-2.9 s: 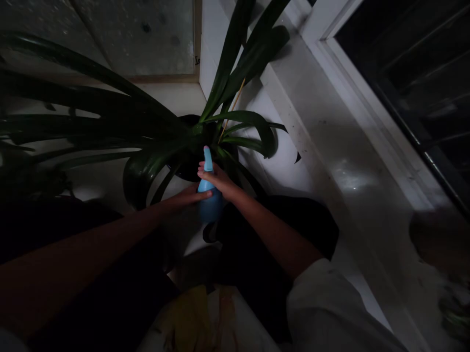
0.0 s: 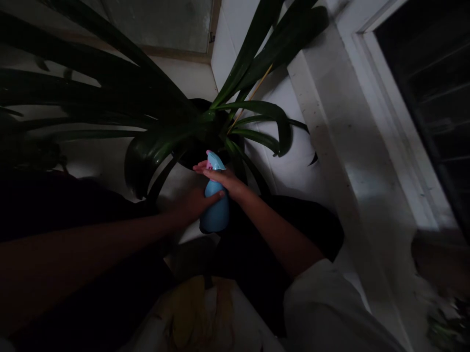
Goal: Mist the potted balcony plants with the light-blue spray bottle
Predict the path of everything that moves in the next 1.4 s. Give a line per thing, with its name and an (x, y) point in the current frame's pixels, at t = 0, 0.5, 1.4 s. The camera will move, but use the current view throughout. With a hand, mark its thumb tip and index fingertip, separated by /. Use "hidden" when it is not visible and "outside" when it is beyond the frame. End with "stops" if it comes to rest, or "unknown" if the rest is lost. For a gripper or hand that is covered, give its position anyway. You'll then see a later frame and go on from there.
left hand: (225, 191)/(219, 196) (221, 190)/(219, 193) (226, 186)/(227, 188)
right hand: (203, 172)/(202, 166) (201, 172)/(203, 172) (211, 172)/(211, 176)

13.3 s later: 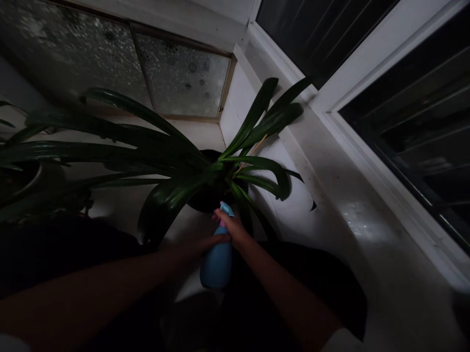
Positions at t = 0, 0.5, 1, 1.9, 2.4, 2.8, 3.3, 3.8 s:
light-blue spray bottle: (218, 251) (219, 252) (219, 249) (220, 246) (220, 246) (224, 245) (219, 239) (220, 239)
right hand: (217, 209)/(216, 207) (217, 210)/(215, 209) (222, 209)/(221, 215) (221, 208)/(220, 209) (219, 206)/(218, 208) (217, 209)/(215, 206) (214, 226)/(208, 199) (215, 211)/(215, 206)

